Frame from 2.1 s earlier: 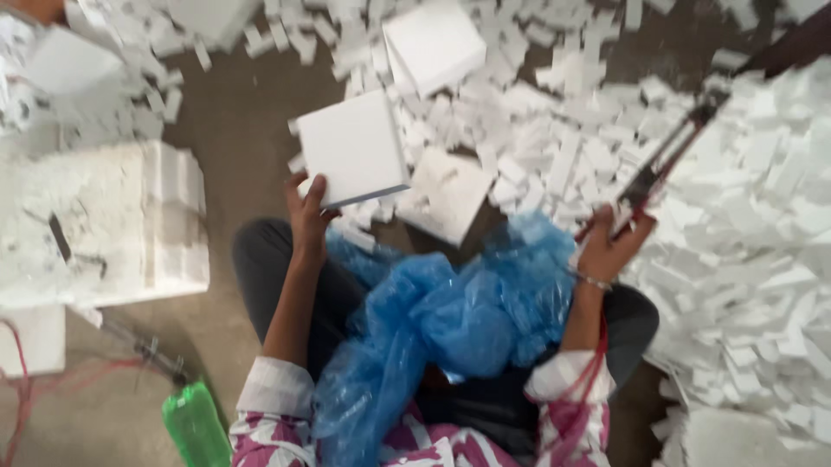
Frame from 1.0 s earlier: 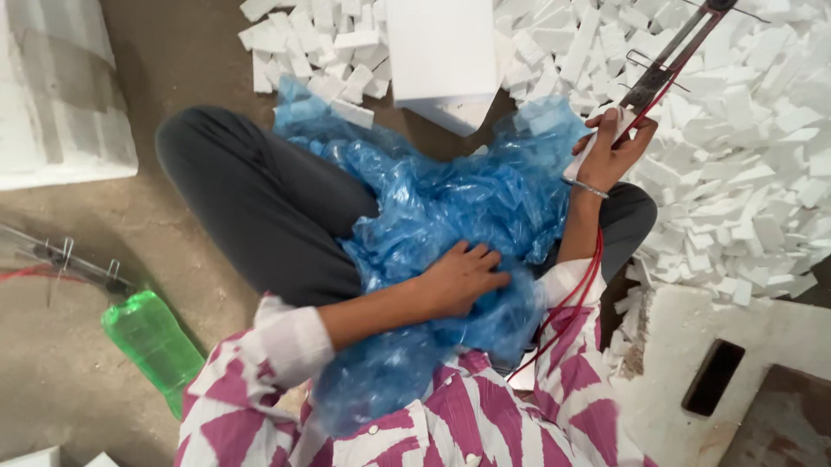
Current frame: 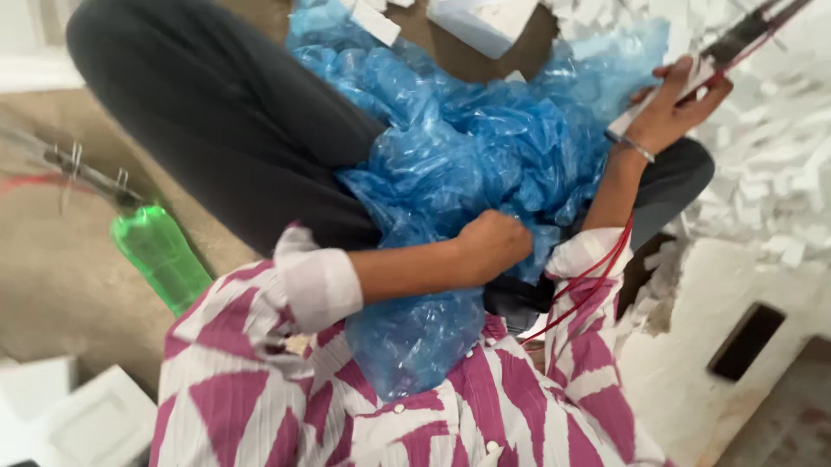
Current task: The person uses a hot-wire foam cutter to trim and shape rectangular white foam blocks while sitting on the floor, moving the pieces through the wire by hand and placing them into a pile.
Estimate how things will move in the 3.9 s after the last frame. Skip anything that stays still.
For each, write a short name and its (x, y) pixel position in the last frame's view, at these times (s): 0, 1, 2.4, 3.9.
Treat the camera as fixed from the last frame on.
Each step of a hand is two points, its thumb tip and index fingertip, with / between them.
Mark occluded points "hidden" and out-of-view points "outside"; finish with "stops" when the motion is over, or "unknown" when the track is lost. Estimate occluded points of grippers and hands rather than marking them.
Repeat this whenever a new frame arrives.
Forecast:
hot-wire foam cutter with red cable: (721, 52) (729, 50) outside outside
white foam block: (474, 13) (474, 13) outside outside
crumpled blue plastic sheet: (448, 182) (453, 151) (452, 167) (452, 167)
left hand: (503, 252)/(506, 249) (440, 181)/(441, 161) (463, 28)/outside (452, 16)/outside
right hand: (691, 64)/(708, 63) (693, 62)/(697, 72) (568, 66)/(590, 59) (488, 40)/(504, 38)

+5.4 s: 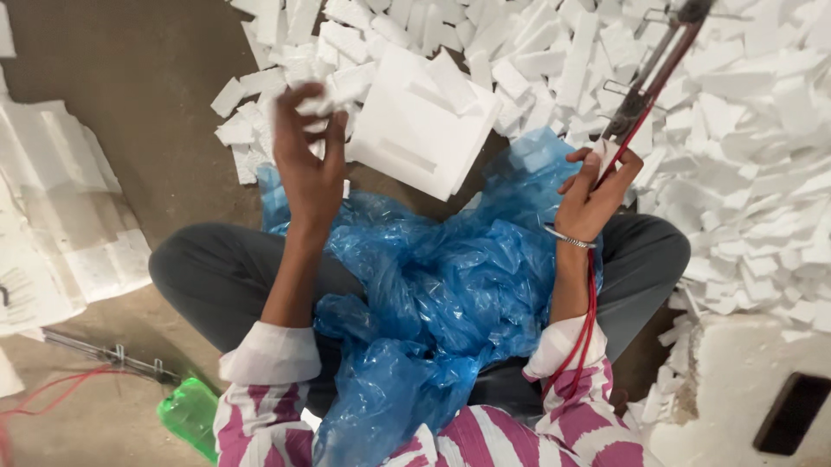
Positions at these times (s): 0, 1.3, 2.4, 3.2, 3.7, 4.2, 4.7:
hot-wire foam cutter with red cable: (639, 101) (672, 110) (544, 158) (516, 155) (475, 157) (453, 154) (666, 131)
white foam block: (423, 122) (477, 90) (479, 130) (470, 133) (469, 129) (467, 135) (478, 134)
left hand: (344, 112)/(321, 83) (416, 129)/(442, 107) (441, 199)/(445, 153) (426, 198)/(425, 146) (426, 195)/(426, 147) (424, 196)/(425, 148) (431, 173)/(406, 128)
right hand: (595, 154)/(610, 146) (605, 170)/(620, 168) (518, 236)/(535, 227) (496, 227)/(515, 218) (459, 225)/(475, 216) (442, 226)/(456, 219) (586, 172)/(619, 177)

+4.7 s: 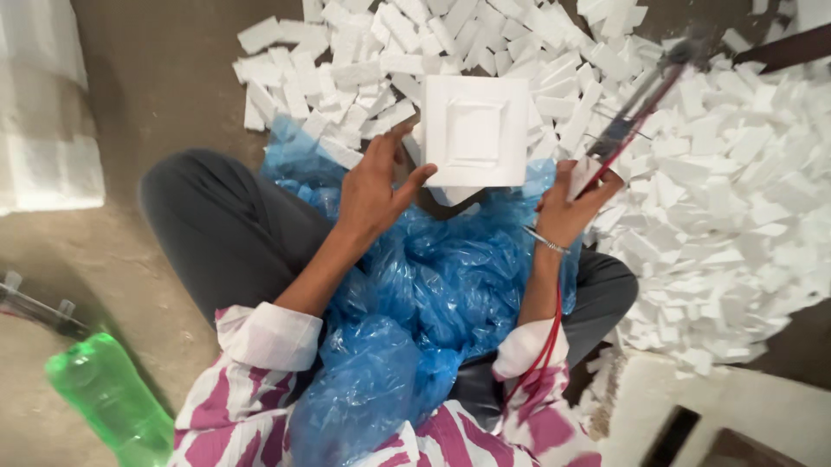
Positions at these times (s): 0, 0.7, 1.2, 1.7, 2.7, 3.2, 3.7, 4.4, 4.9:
hot-wire foam cutter with red cable: (626, 123) (628, 67) (627, 86) (604, 73) (609, 104) (630, 115) (550, 131) (544, 132) (525, 142)
white foam block: hidden hidden outside (470, 96) (487, 112) stops
worn, pitted square foam slab: (453, 193) (453, 193) (453, 193) (506, 151) hidden hidden hidden hidden hidden
left hand: (436, 166)/(408, 128) outside outside (426, 125)/(408, 106) (465, 175)/(454, 119) (460, 170)/(448, 119) (458, 170)/(454, 122) stops
right hand: (564, 162)/(591, 165) (568, 122)/(582, 124) (548, 138)/(566, 145) (532, 132)/(556, 129) (532, 145)/(550, 142) (568, 166)/(577, 160) (523, 205)/(543, 193) (521, 205)/(539, 193) (503, 202)/(519, 192)

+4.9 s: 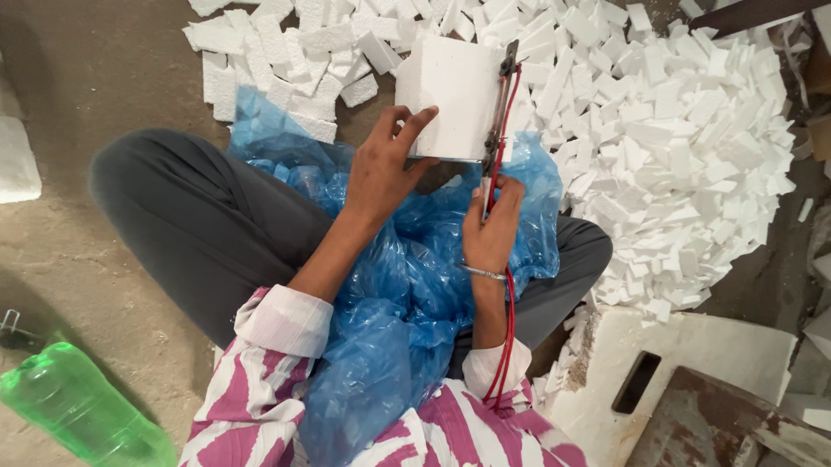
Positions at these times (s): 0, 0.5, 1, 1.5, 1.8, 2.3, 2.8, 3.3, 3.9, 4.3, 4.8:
hot-wire foam cutter with red cable: (500, 127) (474, 120) (457, 125) (595, 123) (601, 114) (610, 111) (542, 137) (515, 141) (486, 138) (467, 139) (470, 129)
white foam block: (461, 101) (466, 101) (467, 104) (478, 116) (481, 91) (487, 123) (478, 125) (471, 120) (470, 118) (470, 115) (466, 112)
left hand: (434, 159)/(434, 106) (428, 158)/(425, 104) (429, 159)/(425, 109) (411, 151)/(434, 110) (431, 155)/(465, 123) (464, 193)/(459, 135) (446, 187)/(451, 142) (440, 184)/(447, 136) (438, 180)/(435, 140) (428, 175)/(434, 143) (423, 174)/(431, 140)
right hand: (479, 189)/(495, 179) (454, 186)/(466, 177) (442, 193)/(454, 181) (543, 186)/(557, 181) (568, 151)/(574, 152) (568, 163)/(576, 165) (527, 209)/(539, 199) (505, 203)/(518, 194) (472, 203)/(483, 196) (453, 204)/(463, 197) (454, 210)/(465, 201)

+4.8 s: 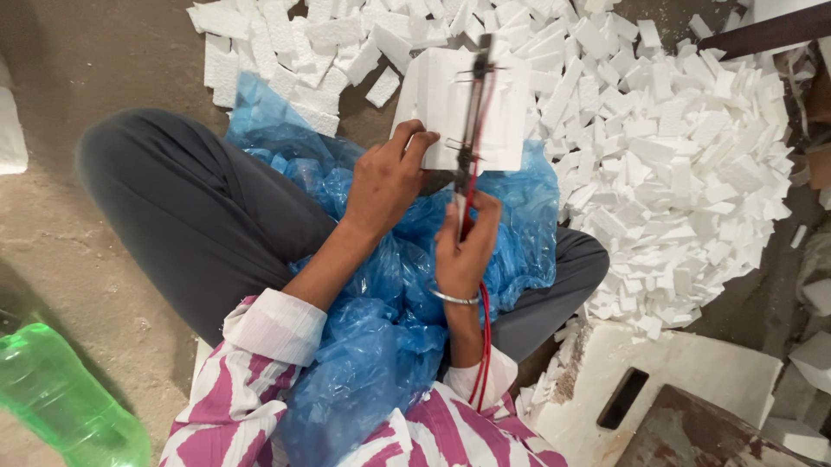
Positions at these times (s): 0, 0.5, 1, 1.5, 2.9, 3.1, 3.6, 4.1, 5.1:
hot-wire foam cutter with red cable: (473, 127) (602, 114) (565, 95) (592, 96) (563, 136) (567, 137) (560, 138) (549, 143) (499, 146)
white foam block: (470, 110) (480, 102) (141, 99) hidden hidden hidden hidden hidden hidden
white foam block: hidden hidden hidden outside (465, 125) (465, 125) (464, 126) (457, 124) (449, 122)
left hand: (424, 169)/(433, 136) (442, 155)/(404, 99) (38, 175)/(38, 125) outside (425, 189)/(432, 130) (429, 186)/(430, 130) (430, 188)/(427, 133) (428, 188)/(425, 136) (421, 182)/(421, 133)
right hand: (452, 207)/(463, 199) (530, 147)/(566, 152) (532, 144)/(546, 149) (538, 133)/(558, 140) (500, 179)/(533, 178) (502, 179)/(536, 174) (503, 179)/(531, 172) (518, 212)/(532, 207) (480, 209)/(489, 207)

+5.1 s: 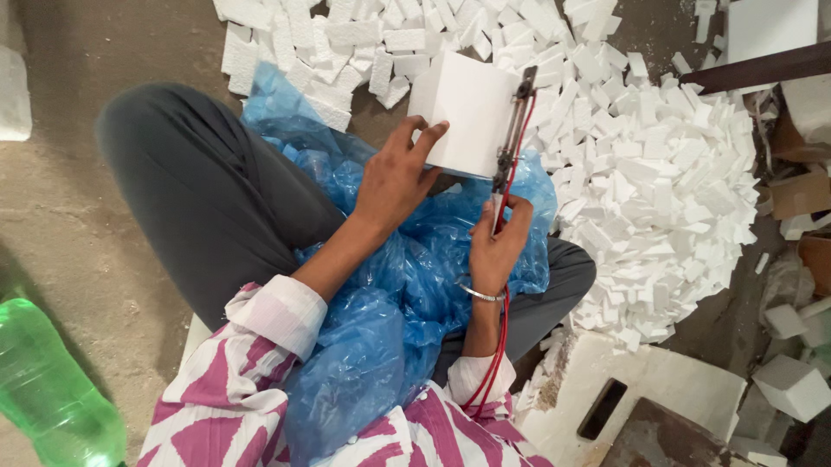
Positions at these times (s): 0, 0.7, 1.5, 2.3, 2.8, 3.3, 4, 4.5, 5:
hot-wire foam cutter with red cable: (512, 145) (499, 144) (475, 131) (581, 93) (565, 123) (538, 145) (487, 144) (519, 134) (605, 125)
white foam block: (470, 115) (475, 118) (485, 113) (509, 94) (500, 118) (504, 122) (495, 124) (497, 113) (499, 112)
left hand: (436, 169)/(444, 122) (436, 170)/(449, 125) (438, 165)/(446, 128) (499, 158)/(487, 119) (479, 173)/(476, 130) (466, 176)/(468, 129) (457, 176)/(460, 130) (451, 170)/(462, 124) (462, 158)/(444, 111)
right hand: (487, 202)/(495, 201) (473, 202)/(486, 199) (448, 195)/(464, 187) (564, 114)/(570, 120) (553, 185)/(565, 175) (521, 203)/(530, 199) (471, 206)/(481, 204) (483, 204)/(499, 197) (535, 153)/(571, 156)

